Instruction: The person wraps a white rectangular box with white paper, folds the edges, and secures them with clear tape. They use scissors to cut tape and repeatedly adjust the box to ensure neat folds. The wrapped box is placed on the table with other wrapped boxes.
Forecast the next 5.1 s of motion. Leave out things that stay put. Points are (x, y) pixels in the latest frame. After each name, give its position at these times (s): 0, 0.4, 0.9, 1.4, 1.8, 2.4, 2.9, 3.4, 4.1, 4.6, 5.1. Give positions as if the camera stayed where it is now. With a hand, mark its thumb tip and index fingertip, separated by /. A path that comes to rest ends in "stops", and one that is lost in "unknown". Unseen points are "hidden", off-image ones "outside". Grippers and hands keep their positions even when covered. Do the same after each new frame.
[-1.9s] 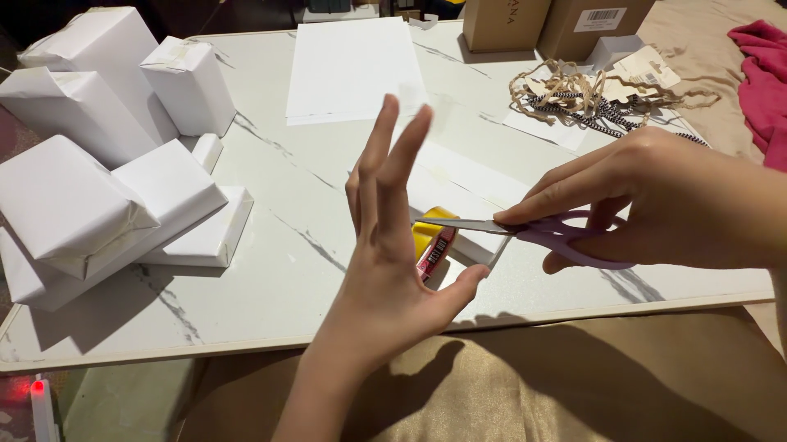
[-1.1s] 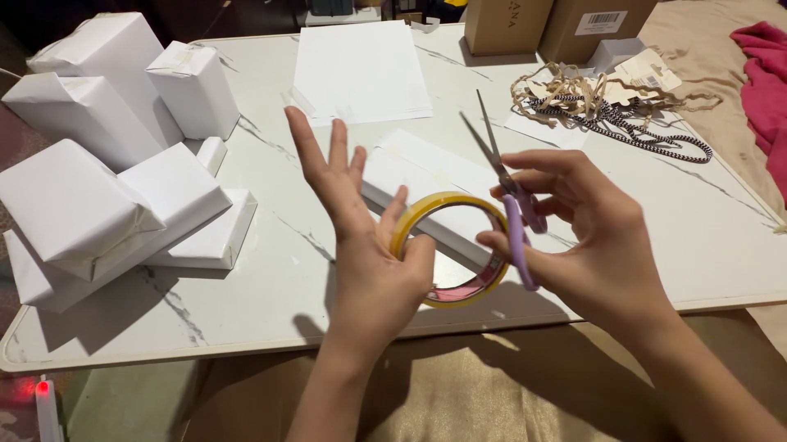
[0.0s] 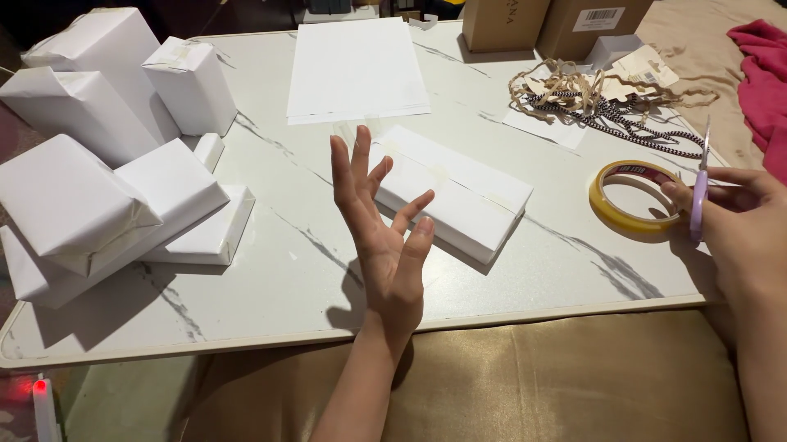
white paper-wrapped box with orange logo: (450, 193) (450, 193) (450, 193) (450, 193) (450, 193) (450, 193) (450, 193) (450, 193) (441, 129) (520, 144) (499, 158)
purple-handled scissors: (701, 184) (705, 187) (705, 197) (682, 198) (677, 194) (673, 215) stops
yellowish roll of clear tape: (637, 196) (624, 195) (615, 186) stops
left hand: (432, 226)/(338, 152) (425, 225)/(334, 155) (420, 223)/(329, 154) (449, 200)/(355, 117) (431, 205)/(340, 118) (417, 164)/(336, 83) (451, 167)/(361, 71) (358, 156)/(268, 78) (371, 103)/(210, 91) (494, 137)/(294, 35) (489, 166)/(286, 81)
right hand: (668, 191)/(708, 178) (669, 192)/(703, 182) (698, 203)/(709, 205) (674, 211)/(685, 196) (680, 210)/(679, 198) (525, 145)/(508, 140) (512, 151)/(503, 146) (465, 183)/(519, 98) (430, 210)/(528, 73) (491, 215)/(648, 114) (621, 38)/(586, 30)

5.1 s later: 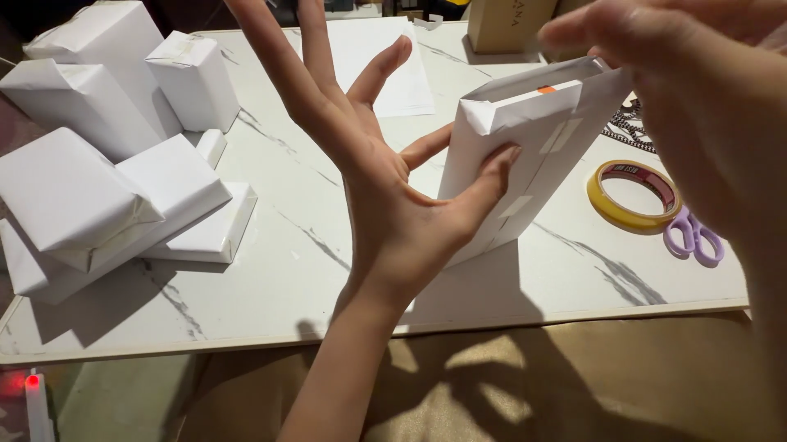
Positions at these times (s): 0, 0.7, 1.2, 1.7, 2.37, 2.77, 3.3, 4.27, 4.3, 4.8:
white paper-wrapped box with orange logo: (523, 166) (512, 165) (511, 168) (509, 166) (510, 166) (514, 167) (509, 171) (488, 212) (488, 219) (511, 266)
left hand: (495, 172)/(291, 77) (490, 172)/(290, 77) (495, 169)/(296, 82) (490, 167)/(301, 98) (493, 175)/(291, 72) (493, 171)/(295, 75) (502, 170)/(299, 66) (428, 252)/(156, 85) (421, 256)/(143, 88) (402, 313)/(114, 103)
right hand: (637, 44)/(600, 35) (527, 75)/(508, 83) (536, 76)/(509, 86) (536, 69)/(518, 80) (558, 50)/(515, 80) (546, 64)/(509, 87) (527, 74)/(513, 106) (482, 241)/(438, 174) (480, 250)/(430, 184) (526, 303)/(476, 242)

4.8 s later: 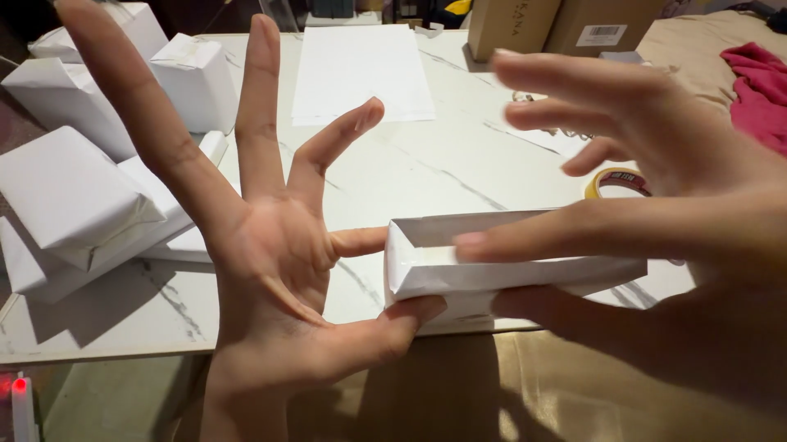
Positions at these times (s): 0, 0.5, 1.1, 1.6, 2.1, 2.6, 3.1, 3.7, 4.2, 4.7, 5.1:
white paper-wrapped box with orange logo: (504, 264) (500, 247) (494, 236) (501, 235) (509, 235) (512, 233) (515, 225) (516, 230) (516, 227) (512, 227) (512, 222)
left hand: (401, 309)/(128, 105) (470, 267)/(237, 63) (541, 218)/outside (525, 215)/outside (529, 205)/outside (460, 187)/(235, 12) (458, 184)/(224, 19) (393, 141)/outside (420, 155)/outside (447, 202)/(255, 27) (449, 205)/(262, 11)
right hand: (520, 301)/(472, 242) (537, 281)/(559, 152) (626, 97)/(581, 68) (577, 90)/(570, 69) (561, 114)/(589, 67) (678, 103)/(680, 101) (662, 190)/(648, 191) (698, 135)/(673, 134) (614, 198)/(614, 204) (610, 190)/(602, 186) (625, 169)/(616, 169)

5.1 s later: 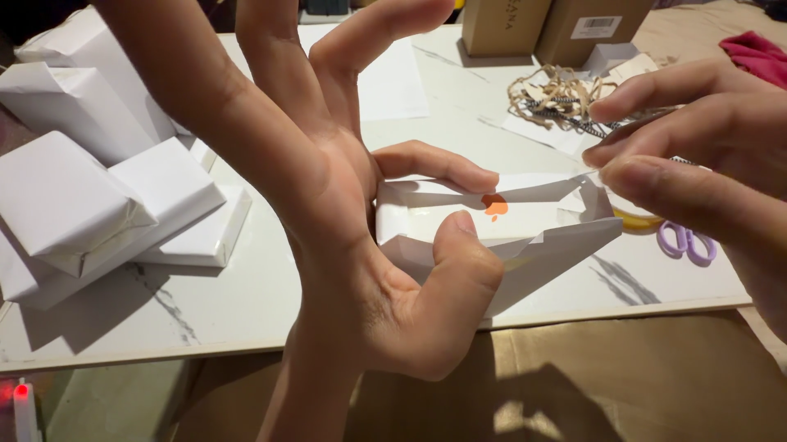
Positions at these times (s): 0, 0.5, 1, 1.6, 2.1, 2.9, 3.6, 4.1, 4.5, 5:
white paper-wrapped box with orange logo: (507, 243) (506, 244) (513, 240) (508, 242) (501, 245) (509, 240) (498, 245) (491, 240) (482, 238) (485, 241)
left hand: (440, 223)/(235, 23) (403, 197)/outside (456, 226)/outside (457, 222)/(274, 2) (459, 216)/outside (433, 221)/(215, 18) (464, 178)/(162, 23) (456, 185)/(190, 16) (463, 166)/(203, 13) (455, 173)/(196, 17)
right hand: (629, 177)/(619, 175) (599, 187)/(587, 179) (579, 195)/(601, 173) (638, 158)/(676, 133) (580, 206)/(577, 190) (511, 180)/(485, 93) (570, 197)/(569, 189) (551, 90)/(553, 86) outside (599, 31)/(580, 26)

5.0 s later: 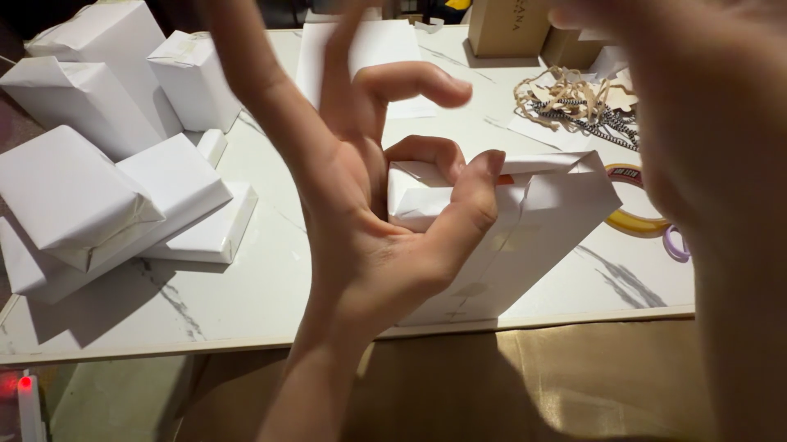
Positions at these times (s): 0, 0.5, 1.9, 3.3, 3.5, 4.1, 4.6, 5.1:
left hand: (475, 167)/(219, 5) (458, 180)/(195, 12) (450, 173)/(207, 26) (473, 152)/outside (488, 138)/outside (497, 138)/outside (475, 168)/(440, 22) (520, 209)/(432, 37)
right hand: (620, 28)/(600, 23) (571, 113)/(580, 123) (516, 181)/(515, 173) (535, 255)/(502, 189) (561, 287)/(495, 189) outside outside outside/(509, 3)

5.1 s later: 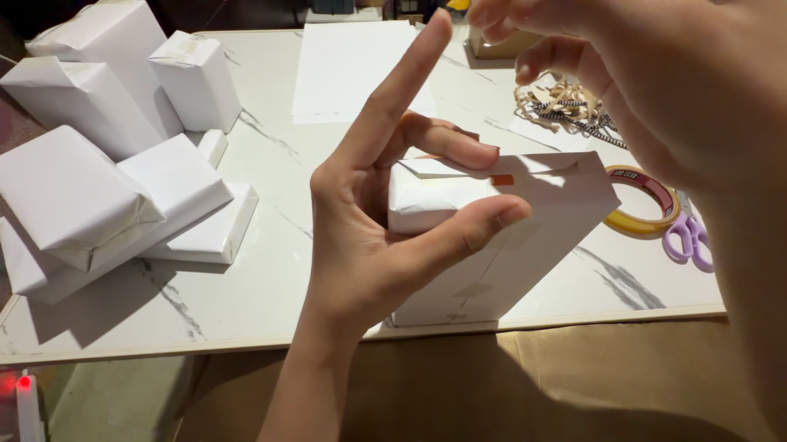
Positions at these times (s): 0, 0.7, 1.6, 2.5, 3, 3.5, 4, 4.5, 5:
white paper-wrapped box with orange logo: (499, 237) (499, 228) (495, 239) (493, 242) (494, 242) (496, 247) (482, 263) (475, 258) (507, 233)
left hand: (520, 210)/(435, 40) (482, 200)/(349, 43) (442, 202)/(424, 161) (444, 210)/(414, 148) (445, 210)/(381, 146) (456, 208)/(421, 159) (445, 200)/(402, 146) (432, 216)/(398, 169) (426, 206)/(440, 173)
right hand: (538, 0)/(510, 9) (474, 37)/(489, 36) (430, 151)/(452, 154) (425, 163)/(449, 137) (416, 169)/(435, 101) (442, 139)/(463, 143) (429, 191)/(438, 163) (445, 202)/(486, 167) (564, 212)/(577, 158)

